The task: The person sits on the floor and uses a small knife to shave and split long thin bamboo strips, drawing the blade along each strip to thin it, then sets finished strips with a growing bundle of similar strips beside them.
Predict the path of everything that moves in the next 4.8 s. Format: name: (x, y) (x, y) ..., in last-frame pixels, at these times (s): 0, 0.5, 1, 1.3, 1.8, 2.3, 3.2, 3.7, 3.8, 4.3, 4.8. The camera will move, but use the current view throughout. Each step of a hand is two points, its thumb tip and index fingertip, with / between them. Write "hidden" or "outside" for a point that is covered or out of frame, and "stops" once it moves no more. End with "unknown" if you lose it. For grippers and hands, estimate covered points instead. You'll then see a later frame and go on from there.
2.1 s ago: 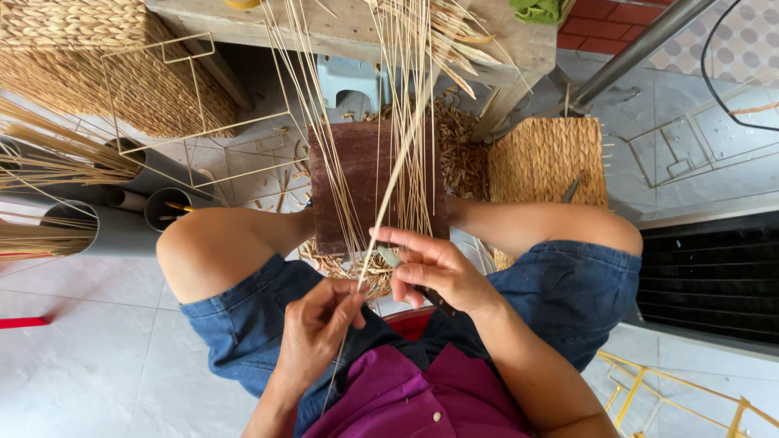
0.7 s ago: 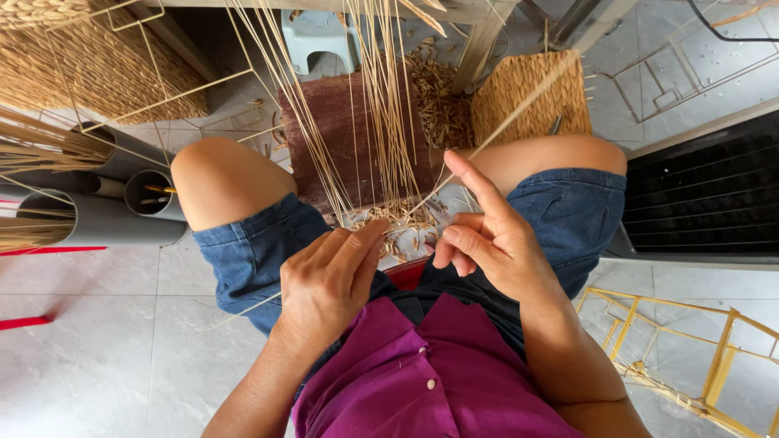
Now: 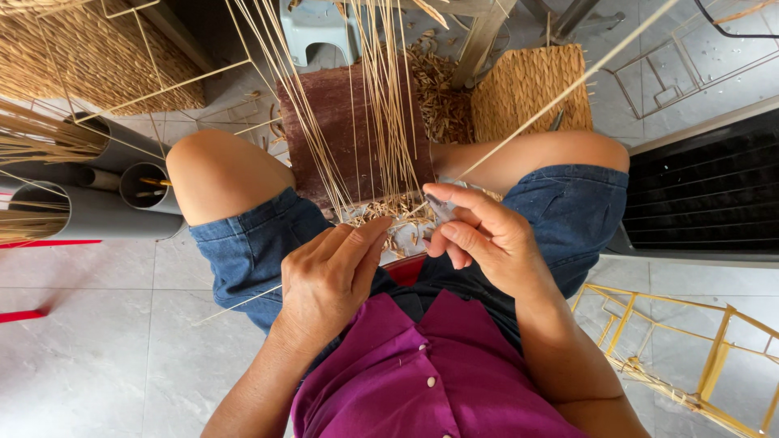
small black-handled knife: (448, 218) (551, 214) (445, 222) (415, 271) (457, 219) (447, 243) (456, 249) (412, 261) (428, 243) (459, 248) (465, 249)
left hand: (379, 239)/(383, 218) (370, 240)/(373, 225) (386, 243)/(389, 227) (387, 236)/(391, 223) (389, 236)/(394, 219) (389, 232)/(392, 221) (398, 232)/(404, 221) (393, 225)/(400, 214) (394, 224)/(399, 214) (401, 225)/(403, 215) (402, 224)/(403, 216)
right hand: (449, 227)/(435, 188) (550, 189)/(567, 141) (445, 230)/(429, 195) (432, 273)/(406, 248) (459, 225)/(455, 165) (453, 251)/(433, 217) (448, 228)/(440, 189) (424, 266)/(406, 241) (429, 261)/(410, 227) (453, 225)/(445, 186) (459, 230)/(447, 177)

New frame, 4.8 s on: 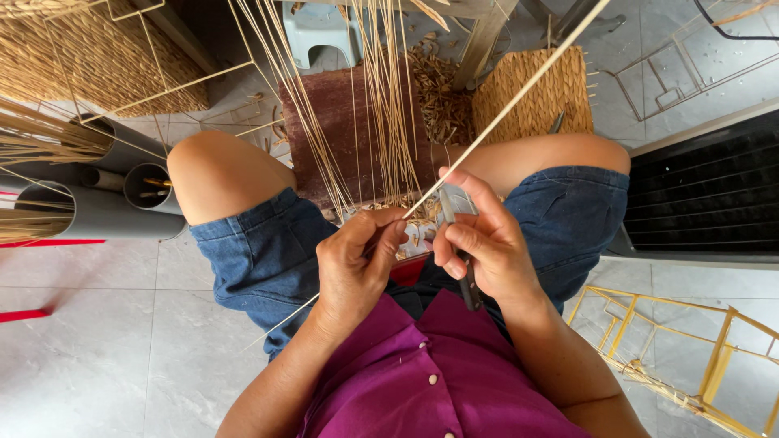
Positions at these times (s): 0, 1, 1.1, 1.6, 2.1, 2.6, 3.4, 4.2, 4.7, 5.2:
small black-handled knife: (461, 248) (417, 252) (415, 254) hidden hidden hidden (415, 185) (449, 242) (501, 257) (452, 232)
long thin bamboo strip: (411, 211) (404, 208) (403, 203) (385, 178) (357, 164) (356, 118) (394, 111) (339, 78) (298, 109) (399, 220)
left hand: (400, 224)/(401, 216) (391, 217)/(405, 212) (392, 213)/(405, 211) (375, 185)/(387, 188) (339, 113)/(349, 119) (325, 9)/(339, 18) (385, 1)/(389, 13) outside (305, 85)/(317, 96) (357, 254)/(362, 254)
right hand: (455, 229)/(444, 177) (424, 262)/(404, 237) (423, 261)/(402, 240) (420, 293)/(388, 286) (443, 300)/(407, 299) (417, 278)/(387, 273) (402, 189)/(399, 169) (434, 255)/(431, 259) (473, 222)/(462, 199) (434, 205)/(419, 190)

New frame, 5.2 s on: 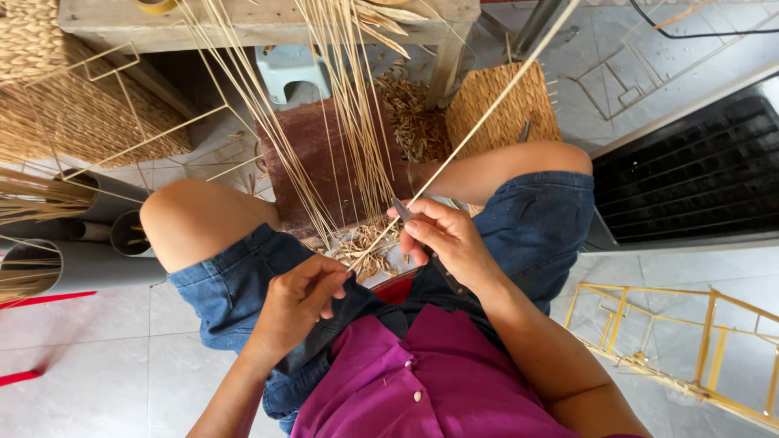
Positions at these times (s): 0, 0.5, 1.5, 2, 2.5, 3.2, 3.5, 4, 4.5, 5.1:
small black-handled knife: (430, 247) (434, 256) (547, 215) (438, 242) (523, 218) (462, 250) (497, 229) (565, 205) (458, 255) (525, 212)
long thin bamboo strip: (377, 241) (384, 246) (367, 239) (380, 244) (384, 238) (403, 241) (407, 240) (386, 258) (397, 239) (377, 250)
left hand: (340, 279)/(345, 278) (370, 267)/(372, 259) (339, 270)/(342, 268) (365, 260)/(363, 251) (360, 262)/(365, 258) (366, 274)/(376, 273) (360, 277)/(370, 277) (344, 285)/(352, 288) (361, 268)/(369, 270) (341, 273)/(349, 274)
right hand: (409, 223)/(393, 210) (417, 229)/(401, 217) (555, 175)/(546, 154) (430, 245)/(428, 195) (521, 185)/(531, 151) (448, 224)/(431, 207) (493, 199)/(478, 181) (581, 169)/(574, 148) (449, 233)/(433, 201) (534, 178)/(526, 158)

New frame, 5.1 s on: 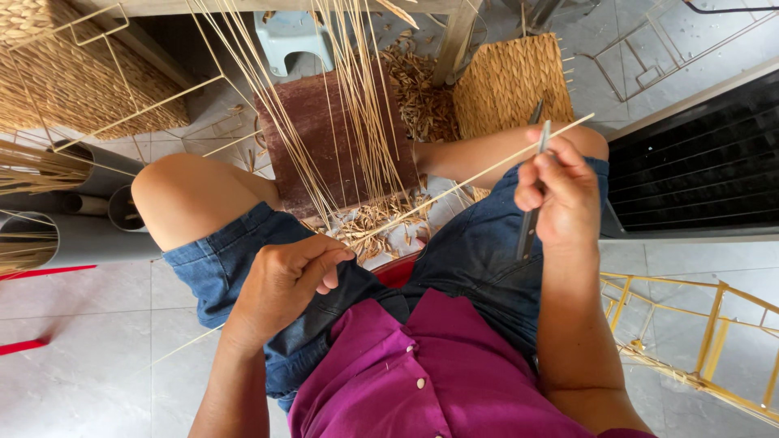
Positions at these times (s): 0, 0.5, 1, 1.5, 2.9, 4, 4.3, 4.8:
small black-handled knife: (534, 195) (522, 186) (476, 202) (436, 194) (474, 210) (579, 175) (586, 169) (484, 190)
long thin bamboo strip: (377, 231) (334, 243) (387, 142) (352, 139) (406, 223) (421, 216) (370, 225) (270, 106)
left hand: (339, 254)/(347, 256) (352, 243)/(352, 240) (382, 224)/(378, 206) (350, 134)/(363, 119) (328, 298)/(341, 293) (282, 308)/(294, 294) (220, 317)/(232, 303) (267, 97)/(279, 88)
right hand: (546, 159)/(539, 136) (511, 194)/(511, 171) (450, 209)/(457, 202) (429, 199)/(416, 196) (464, 180)/(449, 169) (601, 135)/(596, 118) (615, 131)/(617, 101) (488, 146)/(474, 136)

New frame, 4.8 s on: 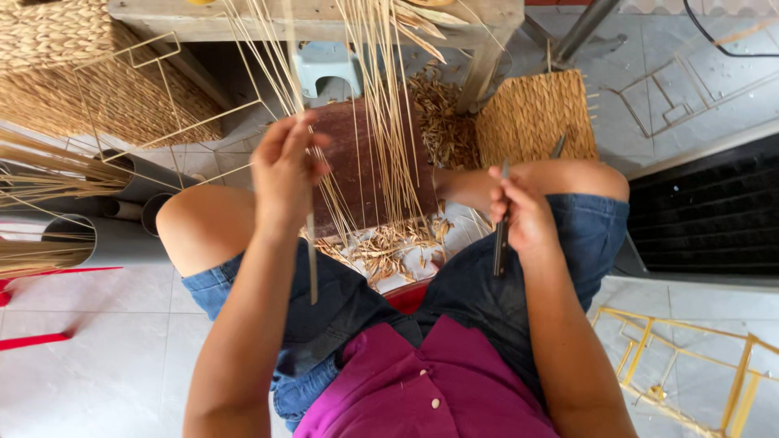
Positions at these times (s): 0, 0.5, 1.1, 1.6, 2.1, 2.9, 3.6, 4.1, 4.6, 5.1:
small black-handled knife: (503, 221) (490, 232) (465, 249) (465, 246) (465, 247) (467, 241) (435, 281) (479, 255) (552, 229) (430, 281)
long thin bamboo strip: (301, 134) (365, 89) hidden hidden hidden hidden hidden hidden hidden hidden
long thin bamboo strip: hidden hidden hidden (304, 121) (306, 106) (380, 186) (403, 258) (380, 273) (338, 285) (369, 275)
left hand: (299, 125)/(311, 117) (368, 92)/(355, 81) (317, 124)/(304, 126) (314, 121)/(310, 131) (314, 90)/(315, 102) (374, 192)/(376, 194) (350, 316)/(354, 302) (355, 293)/(358, 286) (300, 302)/(306, 292) (360, 283)/(360, 275)
right hand: (509, 178)/(495, 168) (484, 196)/(473, 191) (451, 225)/(439, 222) (452, 222)/(440, 217) (452, 221)/(438, 216) (457, 219)/(439, 206) (423, 257)/(403, 243) (473, 227)/(453, 212) (565, 200)/(556, 173) (422, 269)/(405, 242)

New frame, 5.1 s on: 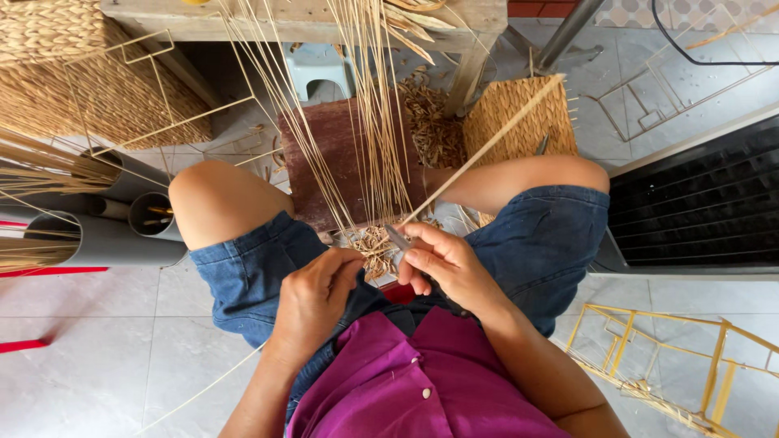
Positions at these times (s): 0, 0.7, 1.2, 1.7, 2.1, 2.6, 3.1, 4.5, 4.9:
small black-handled knife: (422, 264) (519, 214) (459, 254) (436, 262) (489, 232) (518, 229) (424, 278) (535, 218) (483, 254)
long thin bamboo strip: (363, 258) (347, 268) (373, 256) (376, 258) (369, 262) (357, 241) (374, 255) (344, 270) (340, 253)
left hand: (354, 265)/(354, 257) (330, 277)/(331, 274) (356, 268)/(356, 261) (366, 267)/(366, 263) (346, 279)/(348, 279) (334, 266)/(337, 265) (366, 265)/(363, 261) (304, 292)/(302, 288) (313, 276)/(312, 275)
right hand: (415, 253)/(397, 227) (522, 187)/(516, 162) (455, 243)/(436, 213) (425, 240)/(407, 223) (493, 206)/(479, 185) (520, 204)/(506, 173) (411, 255)/(391, 235) (544, 189)/(536, 162) (473, 222)/(459, 187)

